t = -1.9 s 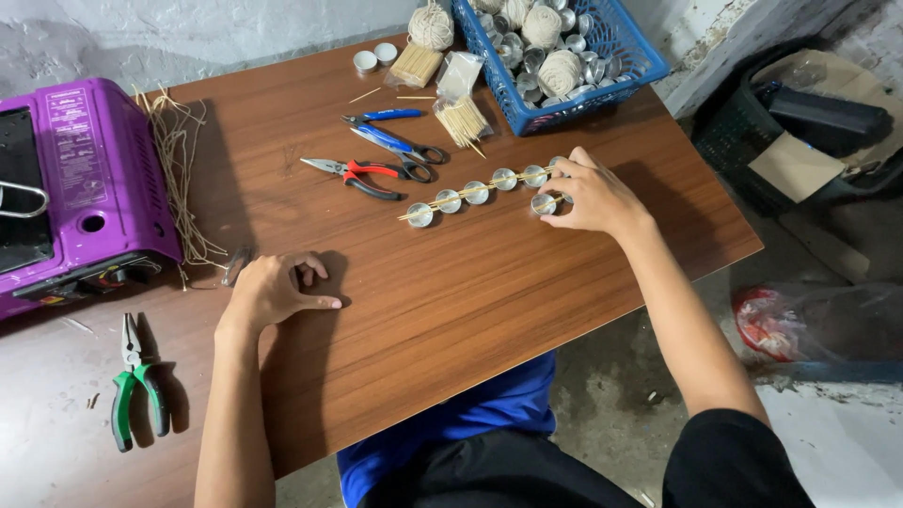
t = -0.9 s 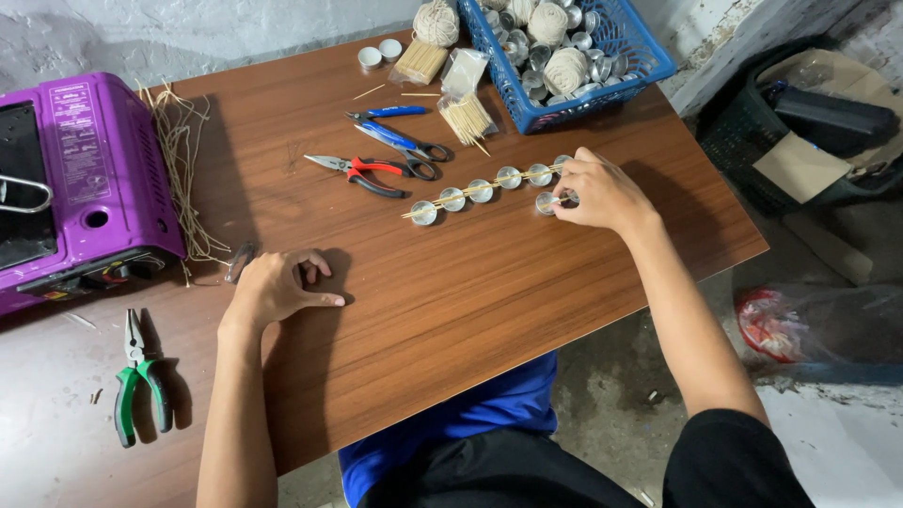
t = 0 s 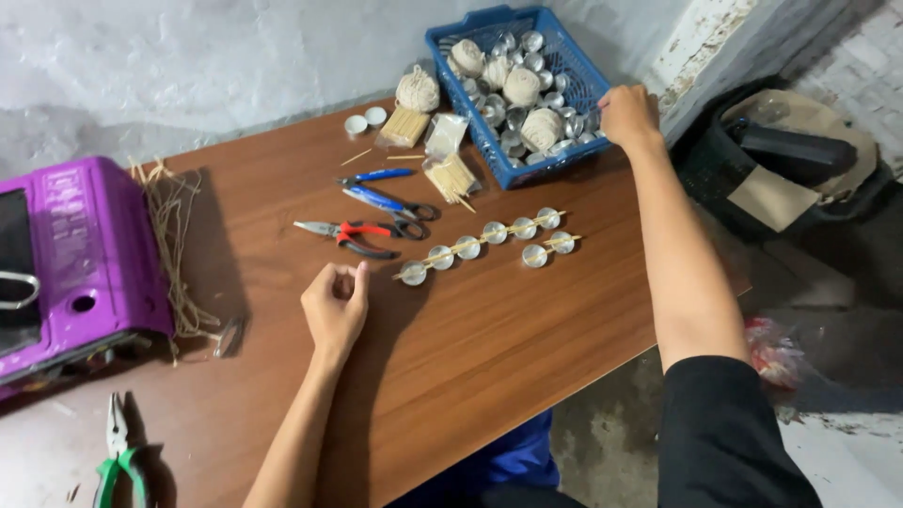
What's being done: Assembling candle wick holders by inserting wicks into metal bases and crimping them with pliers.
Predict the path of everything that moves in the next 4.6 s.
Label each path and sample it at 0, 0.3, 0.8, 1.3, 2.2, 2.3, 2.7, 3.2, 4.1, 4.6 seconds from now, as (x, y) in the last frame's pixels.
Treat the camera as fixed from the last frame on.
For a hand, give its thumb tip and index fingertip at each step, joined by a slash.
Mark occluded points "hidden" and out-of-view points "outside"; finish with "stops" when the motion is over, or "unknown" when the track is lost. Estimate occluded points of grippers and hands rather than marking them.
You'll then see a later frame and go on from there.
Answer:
silver tealight cup: hidden hidden hidden (590, 101) (487, 192) (440, 255) (357, 339) (357, 343) (355, 338) (352, 336)
left hand: (360, 265)/(352, 292) (363, 263)/(359, 283) (363, 261)/(358, 283) (364, 261)/(358, 284) (358, 268)/(350, 279) (344, 264)/(341, 276) (342, 306)/(343, 303) (320, 295)/(330, 292) (327, 295)/(333, 292) (333, 298)/(337, 294)
right hand: (612, 110)/(599, 112) (594, 141)/(617, 125) (584, 141)/(600, 136) (584, 90)/(579, 92) (485, 208)/(477, 170) (444, 278)/(429, 238) (364, 359)/(345, 314) (373, 358)/(341, 318) (363, 354)/(340, 309) (472, 203)/(475, 198)

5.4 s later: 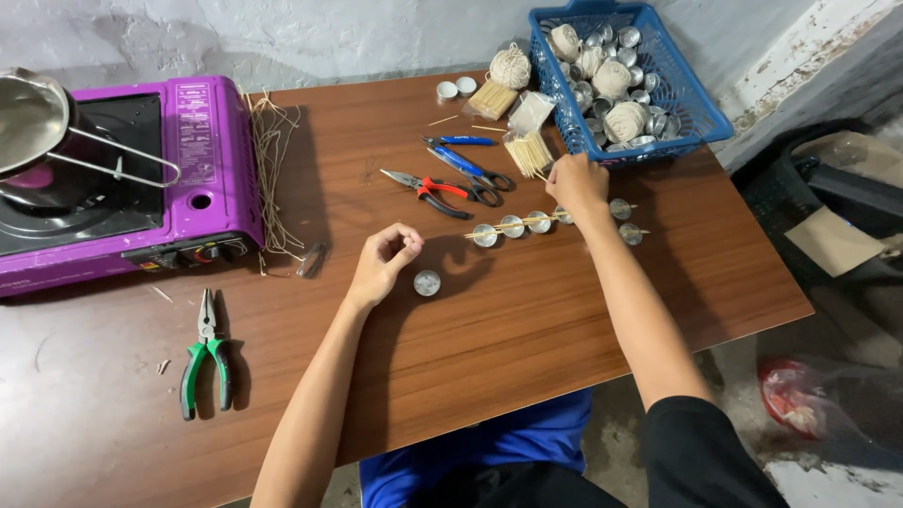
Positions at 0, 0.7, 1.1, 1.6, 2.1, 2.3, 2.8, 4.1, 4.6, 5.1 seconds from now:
pair of wooden toothpicks: hidden (540, 173) (539, 172) (548, 183) (547, 182) (550, 187) (545, 181) (421, 260) (402, 256) (401, 267)
left hand: (422, 244)/(423, 242) (421, 243)/(422, 242) (422, 244)/(423, 242) (422, 245)/(423, 242) (422, 246)/(423, 244) (423, 246)/(424, 244) (420, 246)/(421, 244) (427, 244)/(419, 236) (400, 247)/(395, 241) (357, 201)/(350, 193)
right hand: (553, 183)/(550, 188) (535, 181)/(534, 181) (533, 181)/(531, 182) (572, 182)/(569, 189) (562, 183)/(558, 189) (566, 185)/(563, 191) (558, 188)/(556, 192) (420, 259)/(419, 247) (408, 255)/(404, 251) (408, 224)/(403, 220)

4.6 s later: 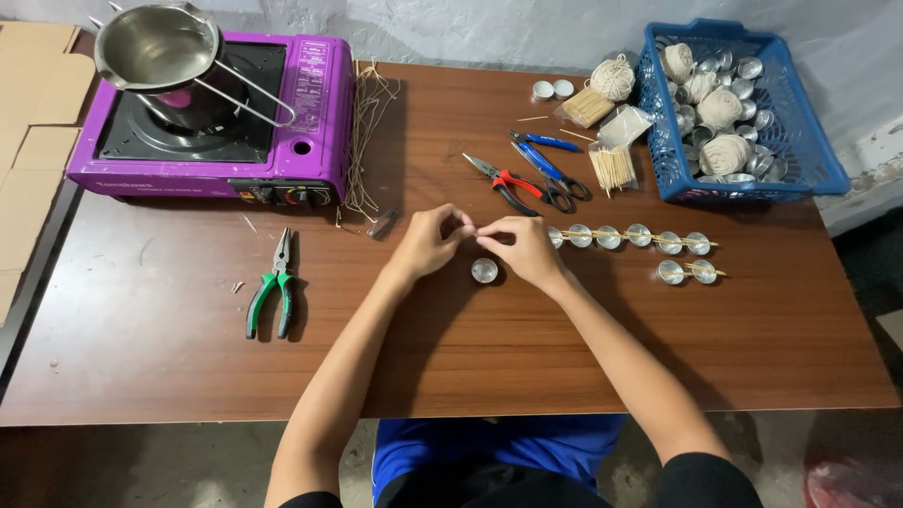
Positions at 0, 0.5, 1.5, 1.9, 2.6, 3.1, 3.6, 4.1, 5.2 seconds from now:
thin wire strand: hidden (448, 158) (488, 153) (487, 162) (487, 165) (490, 168) (491, 167) (497, 168) (484, 165)
left hand: (472, 229)/(468, 223) (441, 177)/(437, 168) (489, 171)/(484, 154) (489, 165)/(486, 141) (482, 165)/(488, 150) (493, 177)/(494, 160) (486, 177)/(481, 146) (493, 186)/(495, 166) (483, 173)/(480, 160)
right hand: (478, 238)/(475, 233) (484, 209)/(480, 204) (496, 153)/(500, 143) (491, 164)/(492, 153) (494, 165)/(498, 164) (494, 167)/(492, 151) (500, 160)/(499, 158) (507, 155)/(505, 152) (526, 155)/(524, 145)

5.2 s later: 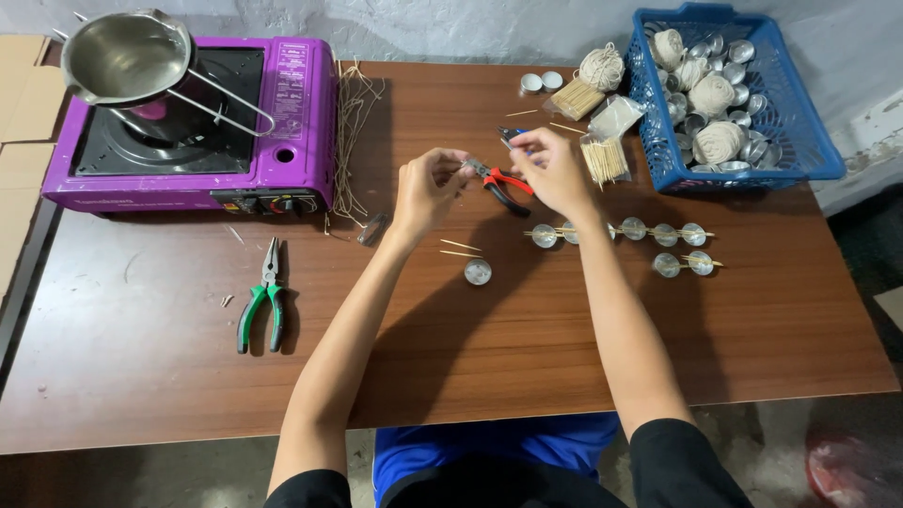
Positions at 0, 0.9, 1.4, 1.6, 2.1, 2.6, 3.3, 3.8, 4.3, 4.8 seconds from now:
blue-handled wire cutters: (516, 135) (531, 135) (523, 182) (522, 185) (517, 185) (517, 185) (516, 189) (520, 194) (520, 209) (530, 187)
left hand: (471, 172)/(467, 158) (465, 164)/(461, 151) (463, 162)/(460, 150) (465, 163)/(462, 152) (470, 167)/(467, 154) (477, 178)/(471, 160) (473, 177)/(466, 156) (460, 173)/(451, 148) (430, 179)/(423, 149) (451, 233)/(448, 215)
right hand: (514, 151)/(512, 141) (525, 155)/(545, 128) (526, 197)/(519, 174) (512, 190)/(516, 177) (510, 187)/(512, 181) (510, 187)/(514, 190) (511, 188)/(518, 197) (512, 192)/(521, 199) (508, 211)/(525, 208) (521, 194)/(538, 174)

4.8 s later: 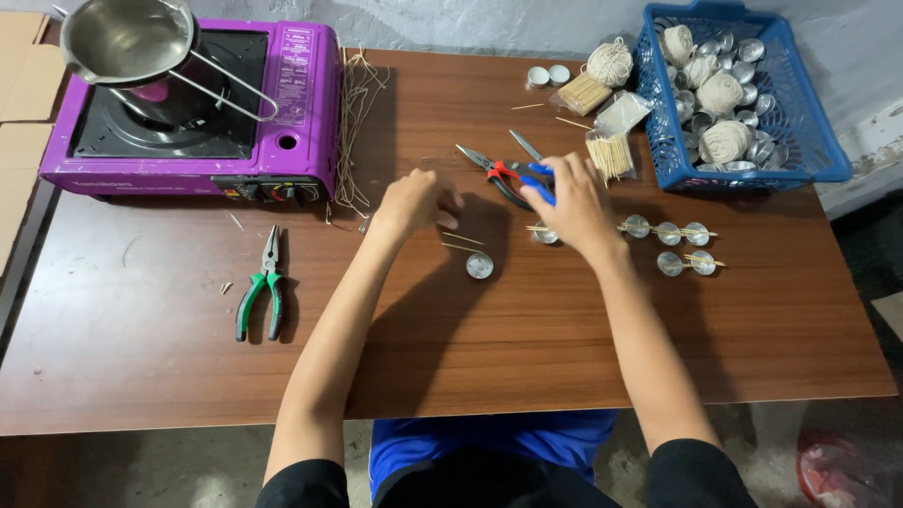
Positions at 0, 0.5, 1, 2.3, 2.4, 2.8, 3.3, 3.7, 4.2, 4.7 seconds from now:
pair of wooden toothpicks: (463, 241) (463, 241) (469, 236) (461, 237) (461, 237) (458, 234) (474, 208) (511, 195) (515, 186) (514, 188)
blue-handled wire cutters: (538, 181) (552, 136) (570, 141) stops
thin wire strand: hidden hidden hidden (456, 188) (456, 190) (455, 175) (458, 165) (505, 191) stops
left hand: (454, 226)/(451, 209) (443, 243)/(454, 216) (460, 247)/(456, 221) (454, 200)/(455, 189) (455, 198)/(456, 187) (449, 185)/(452, 174) (458, 173)/(458, 162) (504, 200)/(506, 187) (507, 189)/(507, 179) (508, 190)/(510, 185)
right hand: (525, 189)/(543, 169) (542, 144)/(566, 135) (519, 168)/(523, 168) (478, 201)/(486, 190) (477, 216)/(484, 207) (458, 237)/(468, 233) (466, 224)/(473, 208) (503, 206)/(507, 198) (510, 194)/(511, 188) (516, 189)/(516, 180)

